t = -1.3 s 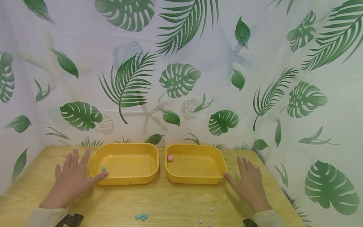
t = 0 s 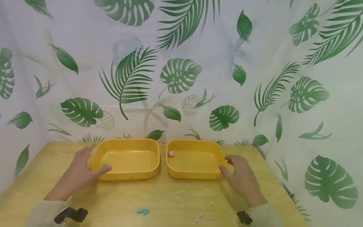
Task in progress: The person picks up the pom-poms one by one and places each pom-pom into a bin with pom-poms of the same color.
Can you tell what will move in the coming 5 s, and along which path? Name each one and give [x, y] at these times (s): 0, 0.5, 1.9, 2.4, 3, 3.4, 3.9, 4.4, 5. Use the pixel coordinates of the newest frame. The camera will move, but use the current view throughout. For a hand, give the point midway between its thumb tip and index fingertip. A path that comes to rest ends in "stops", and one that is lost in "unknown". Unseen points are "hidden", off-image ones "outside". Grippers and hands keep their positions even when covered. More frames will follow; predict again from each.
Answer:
small teal pom-pom: [145, 213] [145, 213] [145, 213] [145, 213] [145, 213] [146, 213] [155, 196] [159, 188] [165, 174]
right hand: [224, 159] [185, 172] [161, 199] [160, 200] [157, 203] [156, 203] [164, 189] [165, 181] [172, 168]

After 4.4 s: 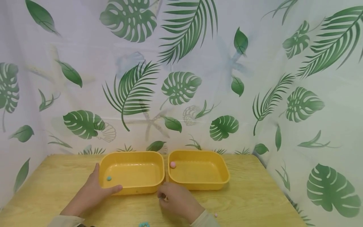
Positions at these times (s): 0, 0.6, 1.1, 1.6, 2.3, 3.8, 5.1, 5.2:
small teal pom-pom: [161, 199] [167, 184] [165, 172] [155, 167] [149, 172] [148, 180] stops
right hand: [167, 192] [174, 178] [172, 168] [163, 163] [157, 167] [177, 176] stops

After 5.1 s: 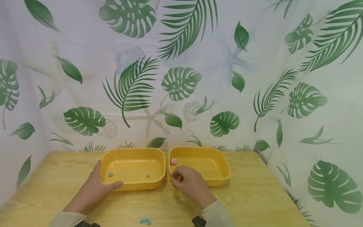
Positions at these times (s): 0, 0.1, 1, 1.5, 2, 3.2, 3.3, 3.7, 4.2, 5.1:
small teal pom-pom: [149, 223] [149, 223] [149, 223] [149, 223] hidden [151, 199] [151, 199] [151, 194] [157, 185] [174, 168]
right hand: [179, 173] [179, 173] [169, 178] [160, 195] [158, 208] [162, 195] [161, 194] [160, 188] [166, 179] [181, 165]

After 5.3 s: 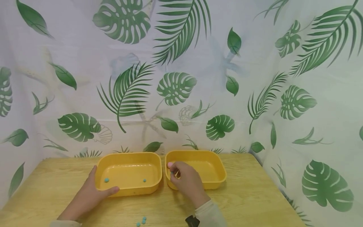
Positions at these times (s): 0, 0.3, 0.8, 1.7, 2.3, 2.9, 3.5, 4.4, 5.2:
small teal pom-pom: [171, 173] [172, 174] [167, 176] [146, 173] [147, 174] [135, 179] [120, 185] stops
right hand: [178, 169] [178, 170] [174, 172] [155, 168] [155, 170] [161, 176] [170, 185] [171, 187] [169, 193]

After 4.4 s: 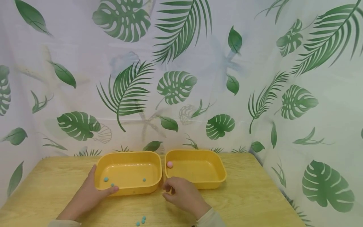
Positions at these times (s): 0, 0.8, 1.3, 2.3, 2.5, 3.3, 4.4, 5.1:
small teal pom-pom: [143, 221] [143, 221] [143, 221] [143, 221] [143, 221] [143, 221] [153, 202] [165, 186]
yellow plastic bin: [129, 173] [135, 174] [137, 174] stops
left hand: [117, 170] [123, 171] [125, 170] unknown
right hand: [171, 187] [169, 193] [166, 197] [157, 202] [155, 206] [154, 211] [161, 196] [172, 181]

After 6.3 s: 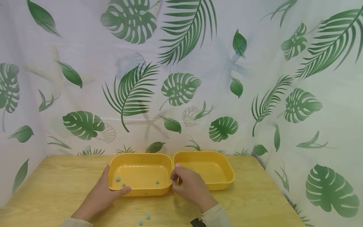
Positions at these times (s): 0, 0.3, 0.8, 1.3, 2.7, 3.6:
small teal pom-pom: [172, 180] [173, 178] [173, 176] [172, 173] [165, 161] [160, 167]
right hand: [180, 176] [181, 174] [180, 172] [179, 169] [171, 158] [172, 160]

